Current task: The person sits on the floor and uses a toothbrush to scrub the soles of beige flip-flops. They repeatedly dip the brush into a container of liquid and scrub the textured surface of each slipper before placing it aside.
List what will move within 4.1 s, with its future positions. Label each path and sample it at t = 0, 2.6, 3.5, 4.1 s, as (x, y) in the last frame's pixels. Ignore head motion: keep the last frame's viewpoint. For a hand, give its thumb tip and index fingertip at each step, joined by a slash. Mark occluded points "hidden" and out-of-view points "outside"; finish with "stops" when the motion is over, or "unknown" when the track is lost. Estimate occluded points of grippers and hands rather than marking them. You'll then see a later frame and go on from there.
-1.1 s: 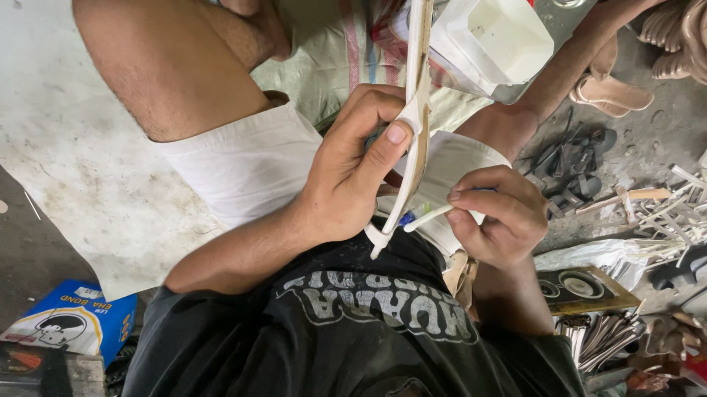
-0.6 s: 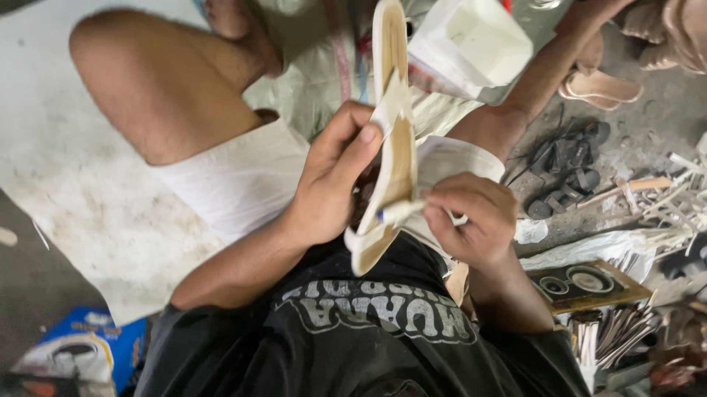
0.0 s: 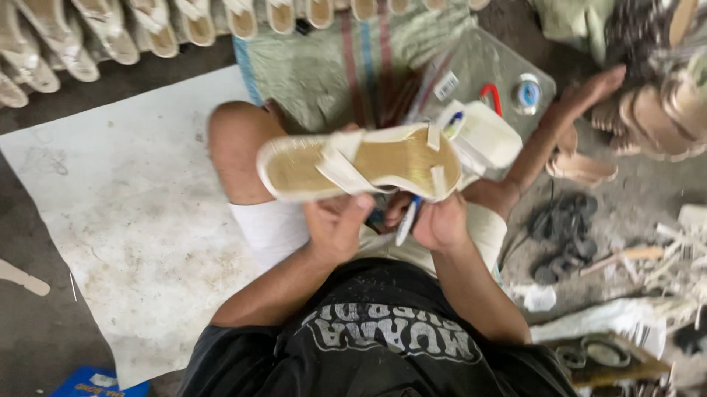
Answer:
white and blue toothbrush: (410, 218) (448, 180) (468, 216) (499, 118)
left hand: (362, 195)/(337, 140) outside (391, 164)/(420, 128) (426, 225)/(410, 164)
right hand: (436, 185)/(404, 173) (422, 183)/(433, 178) (442, 242)/(454, 234) (510, 137)/(503, 122)

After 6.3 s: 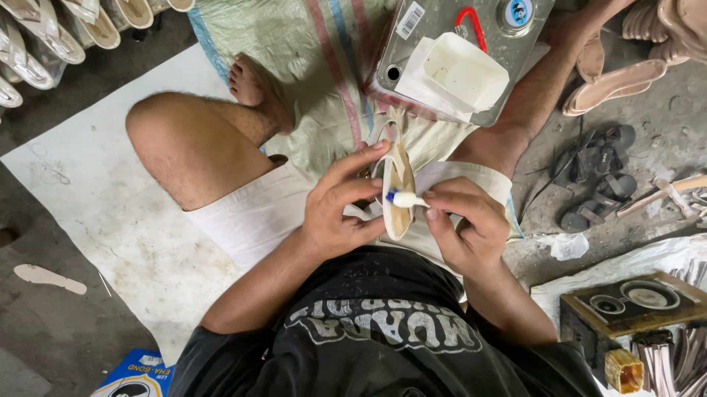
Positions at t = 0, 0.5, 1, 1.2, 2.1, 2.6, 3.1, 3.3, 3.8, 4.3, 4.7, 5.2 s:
white and blue toothbrush: (422, 202) (427, 202) (435, 201) (430, 204) (434, 197) (435, 210) (434, 209) (437, 215) (421, 194) (457, 170) (470, 128) (479, 84)
beige flip-flop with white straps: (398, 182) (403, 191) (403, 207) (404, 213) (397, 225) (393, 224) (390, 221) (392, 220) (378, 229) (364, 118) (353, 125) (343, 144)
left hand: (403, 214)/(375, 182) (410, 230)/(392, 176) (402, 260)/(395, 180) (397, 264)/(393, 175) (384, 261)/(393, 166) (378, 247)/(384, 154) (373, 236)/(374, 148) (372, 233)/(375, 146) (351, 238)/(361, 147) (317, 147)/(338, 121) (347, 158)/(366, 138) (335, 151)/(357, 139)
right hand: (429, 204)/(432, 197) (436, 204)/(442, 197) (444, 201)/(449, 194) (443, 199)/(446, 193) (447, 187)/(446, 183) (441, 196)/(442, 194) (454, 202)/(452, 195) (456, 206)/(454, 198) (442, 192)/(440, 184) (420, 205)/(416, 187) (465, 140)/(471, 128) (500, 94)/(497, 84)

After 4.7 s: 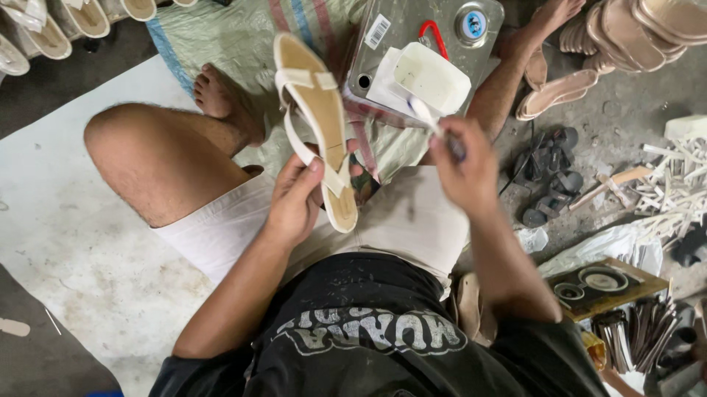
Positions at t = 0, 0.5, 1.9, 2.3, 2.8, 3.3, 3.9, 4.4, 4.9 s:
white and blue toothbrush: (435, 127) (440, 85) (397, 181) (397, 210) (398, 207) (398, 225) (398, 216) (403, 215) (407, 256)
beige flip-flop with white straps: (320, 130) (312, 150) (355, 167) (329, 147) (337, 147) (302, 135) (306, 136) (331, 143) (331, 143)
left hand: (316, 163)/(334, 143) (304, 157)/(326, 144) (351, 216)/(374, 194) (345, 214)/(367, 197) (353, 213)/(373, 194) (332, 197)/(346, 166) (339, 200)/(351, 176) (340, 189)/(360, 174) (334, 161)/(351, 142)
right hand: (431, 139)/(436, 127) (461, 93)/(457, 84) (407, 183)/(409, 173) (406, 206)/(407, 197) (408, 206)/(409, 198) (407, 220)/(409, 213) (410, 216)/(413, 207) (409, 216)/(412, 210) (392, 220)/(412, 204)

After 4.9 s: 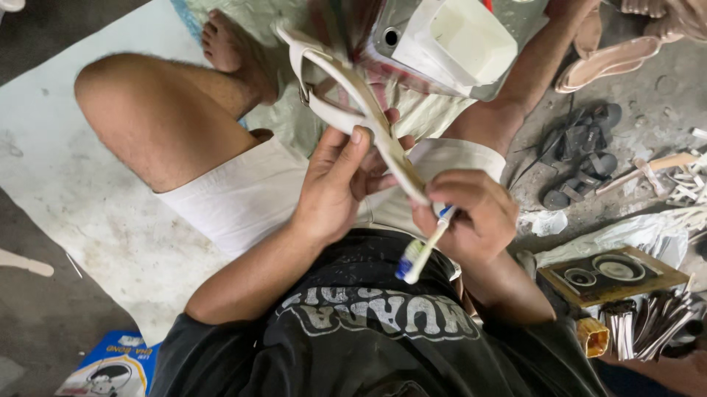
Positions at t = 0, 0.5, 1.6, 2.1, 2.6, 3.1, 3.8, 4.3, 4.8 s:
white and blue toothbrush: (429, 243) (510, 109) (428, 182) (409, 202) (428, 173) (442, 171) (438, 152) (429, 165) (414, 184)
beige flip-flop with white straps: (356, 110) (401, 123) (368, 126) (379, 130) (397, 181) (407, 185) (379, 194) (371, 197) (374, 185)
left hand: (358, 131)/(378, 110) (404, 155)/(387, 130) (374, 164)/(350, 172) (376, 166)/(362, 169) (398, 213)/(389, 162) (391, 218)/(396, 143) (358, 191)/(390, 131) (353, 187)/(386, 127) (351, 171)/(384, 114)
right hand: (416, 202)/(440, 186) (490, 121)/(494, 106) (444, 190)/(438, 174) (418, 208)/(419, 197) (440, 184)/(444, 172) (454, 173)/(457, 161) (449, 154)/(453, 146) (441, 161)/(445, 154) (433, 175)/(439, 166)

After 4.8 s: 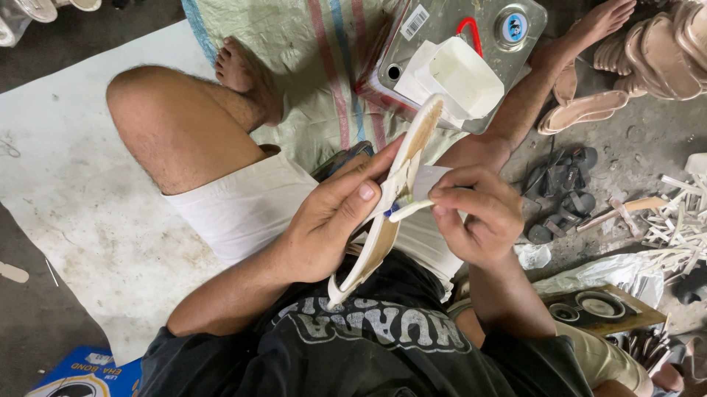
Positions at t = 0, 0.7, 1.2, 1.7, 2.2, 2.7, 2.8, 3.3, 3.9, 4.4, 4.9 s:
white and blue toothbrush: (420, 205) (426, 187) (424, 185) (470, 81) (477, 163) (426, 184) (420, 193) (404, 214) (398, 225) (449, 135) (438, 99)
beige flip-flop with white straps: (389, 202) (386, 191) (390, 187) (353, 179) (374, 157) (394, 160) (392, 157) (386, 141) (385, 140) (348, 113) (319, 194)
left hand: (372, 188)/(400, 142) (368, 178)/(384, 128) (365, 173)/(382, 126) (337, 159)/(377, 155) (362, 172)/(372, 160) (382, 191)/(390, 172) (381, 189)/(388, 169) (375, 174)/(383, 153) (376, 168)/(383, 153) (349, 162)/(361, 144) (351, 221)/(330, 171)
right hand: (436, 199)/(443, 191) (441, 189)/(444, 184) (438, 189)/(439, 178) (484, 90)/(482, 84) (483, 169)/(480, 156) (435, 187)/(438, 179) (428, 194)/(432, 187) (413, 210)/(418, 204) (412, 217)/(415, 212) (416, 161)/(405, 143) (413, 160)/(398, 134)

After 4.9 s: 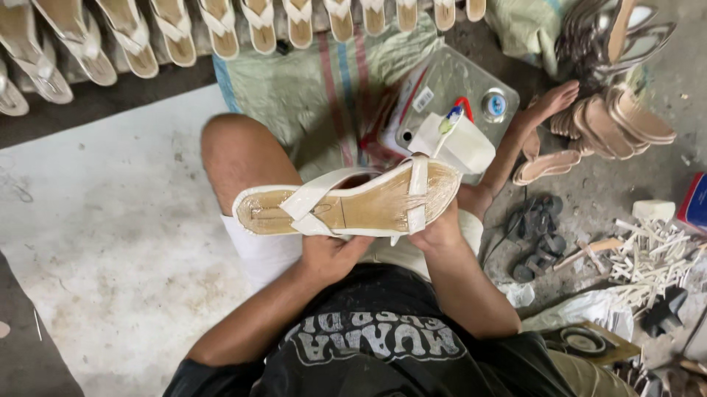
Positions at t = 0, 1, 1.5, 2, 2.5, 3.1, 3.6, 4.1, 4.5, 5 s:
white and blue toothbrush: (444, 135) (367, 147) (375, 157) (335, 149) (329, 171) (444, 235) (451, 235) (455, 236) (474, 221) (478, 201)
beige flip-flop with white straps: (347, 203) (10, 168) hidden hidden hidden hidden hidden hidden hidden hidden
left hand: (377, 222)/(362, 180) (79, 203)/outside unknown
right hand: (423, 180)/(410, 161) (339, 159)/(354, 152) (352, 170)/(360, 165) (324, 162)/(333, 163) (333, 184)/(327, 180) (458, 243)/(437, 247) (462, 247)/(449, 245) (464, 246)/(455, 236) (482, 230)/(472, 223) (483, 212)/(470, 210)

